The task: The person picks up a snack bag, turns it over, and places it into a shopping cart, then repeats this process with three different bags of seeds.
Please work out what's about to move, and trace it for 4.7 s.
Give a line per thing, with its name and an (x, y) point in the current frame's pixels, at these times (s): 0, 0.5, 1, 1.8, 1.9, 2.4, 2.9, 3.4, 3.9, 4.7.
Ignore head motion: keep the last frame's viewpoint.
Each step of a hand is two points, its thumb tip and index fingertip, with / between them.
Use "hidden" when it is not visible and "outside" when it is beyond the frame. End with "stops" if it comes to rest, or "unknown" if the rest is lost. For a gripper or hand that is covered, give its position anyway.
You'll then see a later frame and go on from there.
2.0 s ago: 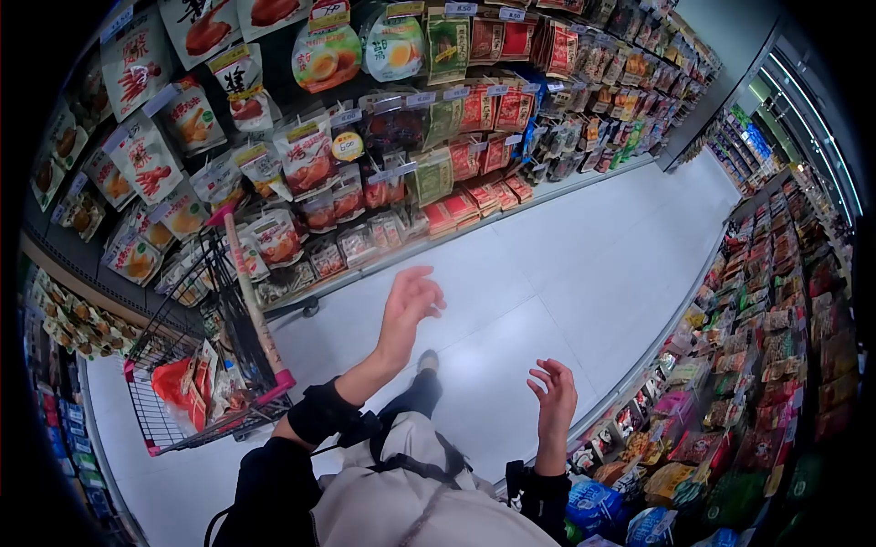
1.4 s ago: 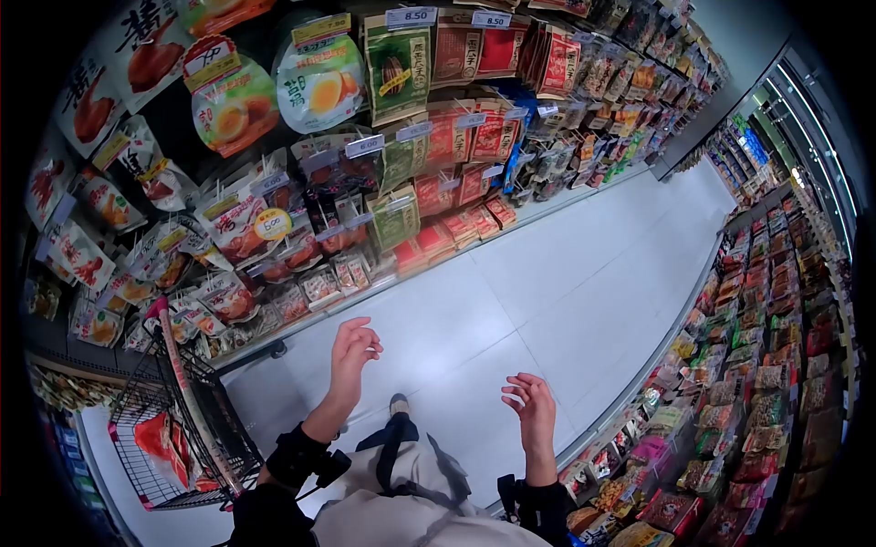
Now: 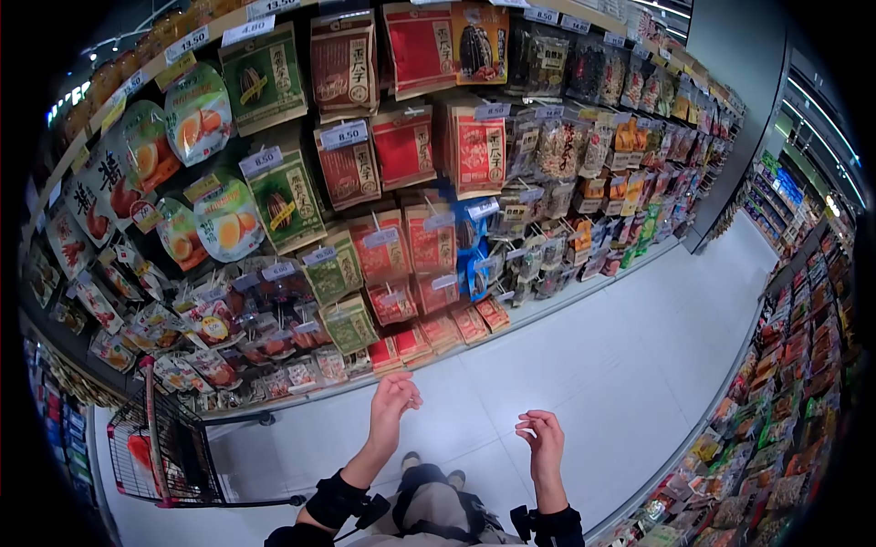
brown sunflower seed bag: (344, 68) (344, 68) (344, 68) (344, 68) (344, 68) (341, 65) (347, 64) (360, 58) (404, 117) (459, 140)
left hand: (408, 390)/(410, 377) (417, 343)/(421, 334) (462, 268)/(465, 268) (363, 87)/(346, 80) (355, 79)/(327, 74) (361, 90)/(308, 86) (352, 90)/(329, 87) (360, 85)/(344, 80) (415, 159)/(388, 148) (464, 177)/(429, 158)
right hand: (540, 418)/(530, 414) (522, 347)/(511, 347) (533, 286)/(523, 286) (510, 214)/(501, 219) (507, 214)/(498, 220) (504, 211)/(496, 216) (504, 217)/(496, 222) (508, 219)/(500, 225) (501, 185)/(490, 191) (502, 178)/(497, 154)

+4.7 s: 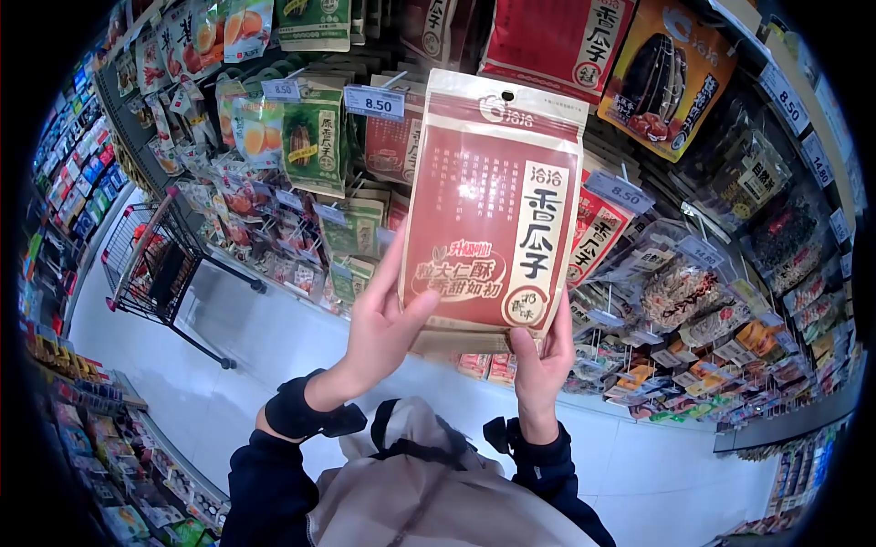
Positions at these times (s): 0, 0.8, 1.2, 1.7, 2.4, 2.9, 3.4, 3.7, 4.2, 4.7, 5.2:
brown sunflower seed bag: (493, 219) (492, 265) (425, 266) (287, 258) (132, 300) (84, 345) (76, 309) (78, 285) (65, 303) (48, 333) (45, 340)
left hand: (433, 294)/(407, 222) (443, 348)/(412, 300) (394, 358)/(364, 316) (286, 371)/(252, 330) (154, 382)/(134, 353) (112, 407)/(102, 399) (94, 366)/(87, 365) (89, 336)/(84, 335) (73, 343)/(74, 344) (54, 366)/(55, 366) (51, 369)/(52, 370)
right hand: (512, 329)/(554, 277) (517, 361)/(516, 339) (473, 337)/(470, 307) (352, 319)/(354, 284) (168, 340)/(181, 307) (113, 356)/(120, 333) (103, 320)/(104, 305) (99, 293)/(101, 280) (81, 300)/(85, 293) (60, 334)/(62, 325) (54, 342)/(56, 334)

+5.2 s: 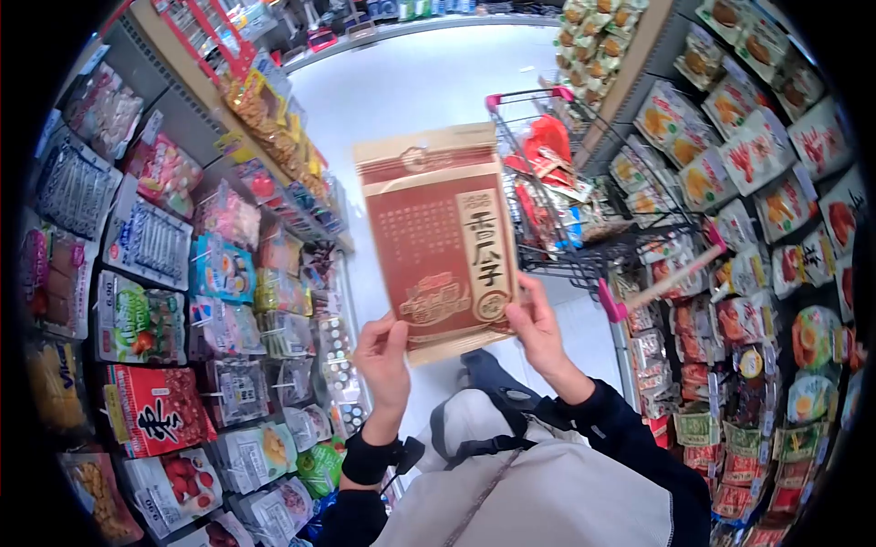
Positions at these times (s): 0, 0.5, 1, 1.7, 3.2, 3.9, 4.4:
brown sunflower seed bag: (438, 243) outside outside (390, 12) (577, 52) (568, 115) (557, 133)
left hand: (396, 323)/(399, 325) (433, 151)/(408, 111) (364, 79)/(384, 74) (392, 77)/(412, 81) (533, 91)/(542, 87) (534, 149)/(545, 156) (519, 165)/(527, 175)
right hand: (507, 308)/(503, 271) (460, 162)/(484, 119) (392, 112)/(381, 90) (429, 93)/(454, 86) (580, 165)/(580, 166) (566, 171)/(566, 172) (564, 173)/(563, 174)

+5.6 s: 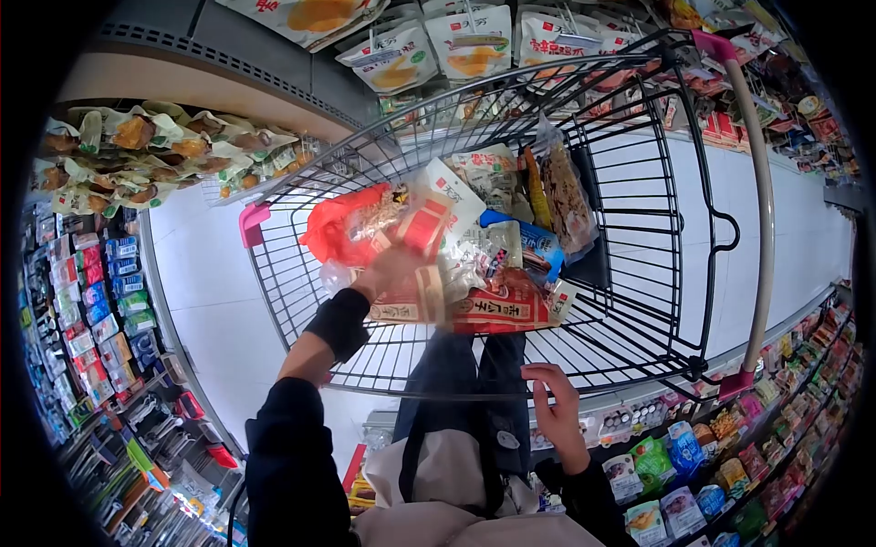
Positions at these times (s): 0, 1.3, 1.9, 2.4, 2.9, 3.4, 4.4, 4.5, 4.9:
small braised egg packet: hidden hidden hidden hidden (554, 221) (530, 388) (518, 374) (519, 375) (527, 373)
red and tan seed bag: (423, 226) (383, 223) (411, 234) stops
white snack pouch with red logo: (453, 197) (412, 196) (449, 195) stops
left hand: (417, 270)/(423, 265) (412, 238)/(410, 228) (478, 235)/(484, 229) (499, 194)/(499, 188) (536, 230)/(529, 220) (504, 415)/(518, 409) (495, 367)/(488, 357) (495, 368)/(489, 358) (507, 369)/(501, 359)
right hand: (538, 383)/(529, 373) (540, 382)/(536, 370) (543, 389)/(537, 377) (590, 381)/(583, 371) (605, 364)/(601, 349) (549, 398)/(545, 390) (543, 380)/(552, 374) (543, 379)/(549, 370) (553, 364)/(556, 353)

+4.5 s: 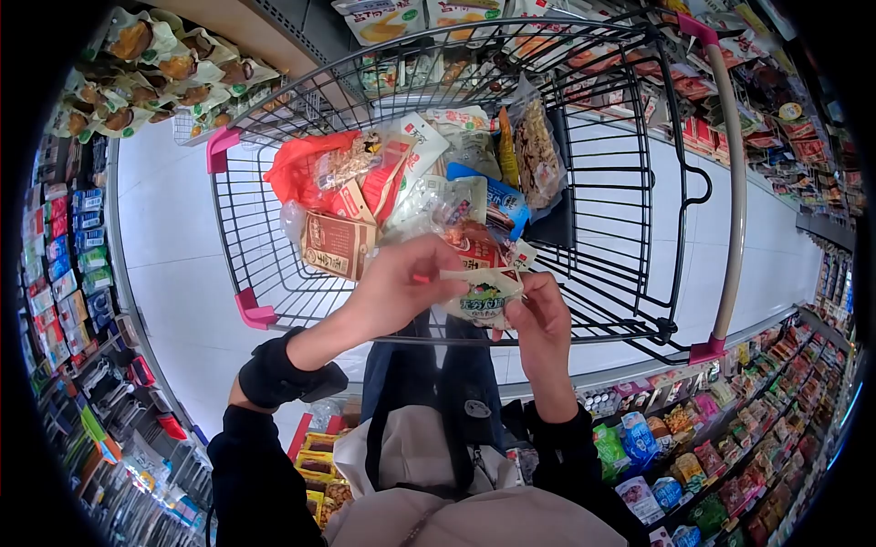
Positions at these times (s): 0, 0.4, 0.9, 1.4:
small braised egg packet: (483, 297) (491, 298) (501, 298) (505, 340)
left hand: (457, 288)/(451, 276) (470, 292)/(463, 280) (483, 290)/(475, 281) (488, 357)/(480, 329)
right hand: (510, 301)/(516, 294) (520, 289)/(523, 279) (532, 288)/(538, 282) (531, 332)/(536, 325)

